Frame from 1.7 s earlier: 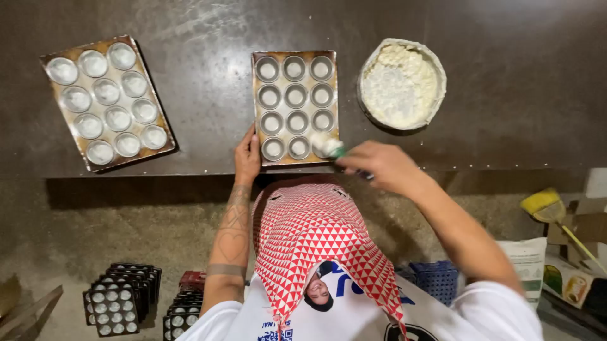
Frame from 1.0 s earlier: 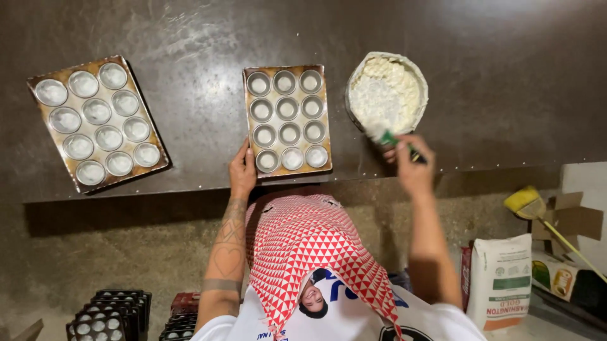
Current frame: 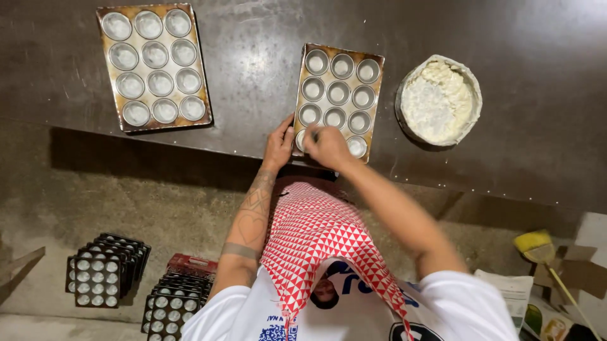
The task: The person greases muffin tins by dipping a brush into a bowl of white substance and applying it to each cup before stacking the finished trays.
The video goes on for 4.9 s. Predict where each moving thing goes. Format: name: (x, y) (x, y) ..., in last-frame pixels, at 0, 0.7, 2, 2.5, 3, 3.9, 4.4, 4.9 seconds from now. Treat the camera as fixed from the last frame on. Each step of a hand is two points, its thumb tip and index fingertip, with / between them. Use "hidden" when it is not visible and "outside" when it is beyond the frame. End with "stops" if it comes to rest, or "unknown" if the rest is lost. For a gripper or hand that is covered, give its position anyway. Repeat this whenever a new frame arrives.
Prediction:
green-handled brush: (313, 138) (470, 124) (476, 113) (361, 129) (413, 123) (335, 123) (420, 126) (492, 133)
twelve-cup muffin tin: (337, 105) (337, 107) (341, 101) (341, 101) (344, 102) (343, 103) (354, 106) (346, 109)
left hand: (291, 128)/(292, 114) (296, 125)/(295, 115) (300, 122)/(298, 111) (298, 122)/(297, 111) (300, 122)/(298, 111) (298, 125)/(298, 113) (309, 128)/(309, 114) (308, 121)/(303, 103)
right hand: (306, 134)/(309, 138) (466, 121)/(471, 117) (479, 112)/(482, 109) (378, 148)/(362, 137) (432, 128)/(420, 124) (355, 143)/(337, 131) (439, 129)/(427, 125) (503, 125)/(497, 131)

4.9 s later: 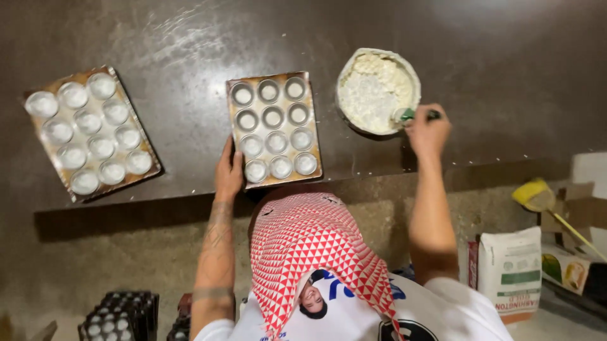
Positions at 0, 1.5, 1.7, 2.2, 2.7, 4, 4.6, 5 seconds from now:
green-handled brush: (411, 115) (339, 123) (281, 128) (324, 117) (405, 112) (406, 119) (304, 98) (324, 82)
right hand: (417, 105)/(415, 111) (349, 131)/(345, 123) (313, 148)/(285, 137) (347, 115)/(333, 114) (408, 102)/(407, 106) (414, 109)/(411, 115) (321, 116)/(303, 108) (345, 76)/(330, 77)

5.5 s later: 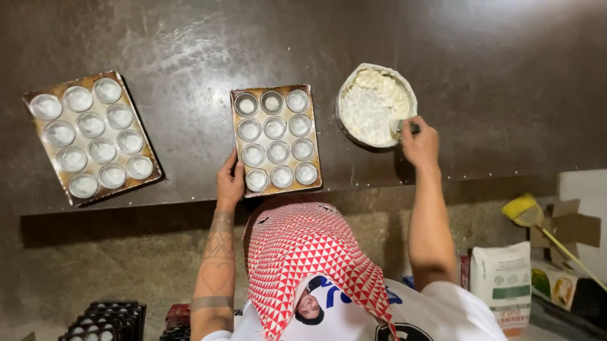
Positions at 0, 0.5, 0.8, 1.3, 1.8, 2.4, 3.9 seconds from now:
green-handled brush: (404, 128) (283, 112) (286, 94) (406, 128) (286, 123) (289, 106) (376, 130)
twelve-cup muffin tin: (276, 140) (270, 142) (267, 143) (276, 141) (271, 144) (267, 143) (117, 109)
left hand: (241, 161)/(236, 147) (240, 163)/(234, 149) (238, 164)/(233, 149) (242, 163)/(237, 150) (241, 165)/(235, 152) (240, 164)/(234, 150) (191, 154)/(182, 141)
right hand: (403, 120)/(404, 122) (299, 125)/(284, 121) (296, 79)/(288, 88) (404, 120)/(406, 119) (313, 145)/(288, 132) (310, 106)/(299, 105) (402, 145)/(385, 122)

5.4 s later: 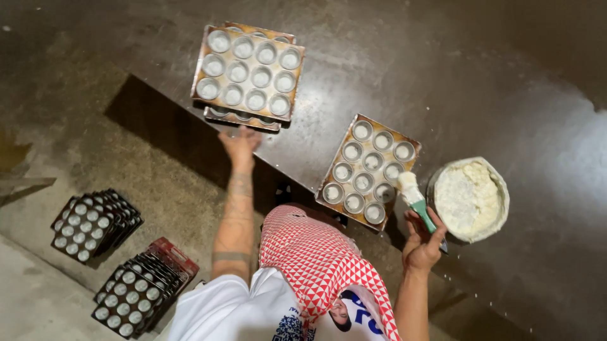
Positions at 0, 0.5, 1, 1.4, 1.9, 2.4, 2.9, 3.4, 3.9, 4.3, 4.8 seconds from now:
green-handled brush: (421, 209) (426, 236) (461, 215) (430, 229) (400, 215) (459, 202) (372, 221) (438, 229) (471, 222) (356, 208) (431, 212)
twelve-cup muffin tin: (368, 172) (368, 172) (371, 185) (380, 175) stops
left hand: (245, 127)/(230, 126) (231, 152)/(219, 144) (334, 178)/(332, 168) (342, 173)/(341, 162) (340, 173)/(339, 160) stops
right hand: (445, 229)/(429, 210) (441, 241)/(432, 239) (468, 213)/(462, 213) (433, 246)/(434, 233) (411, 208)/(399, 209) (466, 204)/(459, 203) (383, 243)/(372, 230) (455, 237)/(442, 231) (475, 224)/(470, 222) (368, 228)/(359, 219) (444, 221)/(436, 215)

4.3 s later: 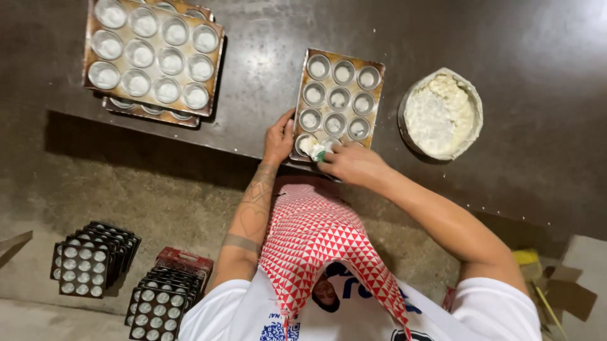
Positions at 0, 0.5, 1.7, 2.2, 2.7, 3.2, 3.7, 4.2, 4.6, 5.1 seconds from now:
green-handled brush: (322, 155) (400, 137) (380, 132) (446, 130) (339, 137) (438, 138) (413, 128) (309, 122) (435, 128) (438, 130)
left hand: (291, 121)/(293, 110) (294, 122)/(292, 110) (294, 128)/(290, 115) (295, 128)/(291, 115) (293, 129)/(290, 115) (294, 128)/(292, 114) (293, 126)/(291, 113) (292, 127)/(292, 114) (298, 131)/(294, 117) (299, 130)/(296, 117)
right hand: (338, 173)/(327, 166) (414, 143)/(406, 139) (400, 125)/(387, 126) (454, 122)/(447, 126) (350, 149)/(343, 143) (453, 139)/(444, 137) (422, 134)/(418, 128) (305, 119)/(310, 121) (449, 129)/(442, 130) (445, 138)/(441, 131)

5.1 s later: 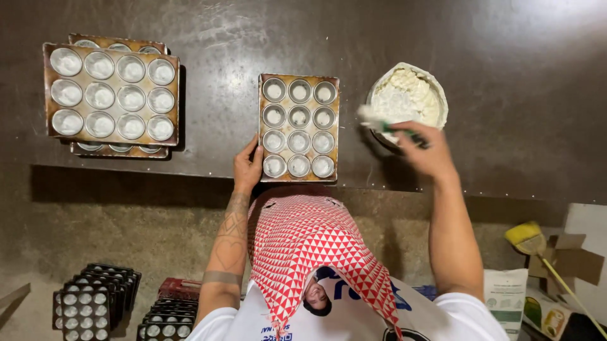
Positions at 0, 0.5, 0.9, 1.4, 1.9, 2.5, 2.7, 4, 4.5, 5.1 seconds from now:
green-handled brush: (391, 128) (329, 108) (422, 105) (360, 123) (310, 108) (423, 100) (398, 114) (415, 103) (327, 100) (439, 94)
right hand: (398, 134)/(394, 128) (330, 96)/(330, 115) (422, 108)/(421, 107) (368, 137)/(364, 127) (312, 93)/(307, 105) (423, 98)/(426, 96) (398, 117)/(397, 113) (414, 103)/(415, 102) (328, 108)/(324, 100) (443, 94)/(442, 93)

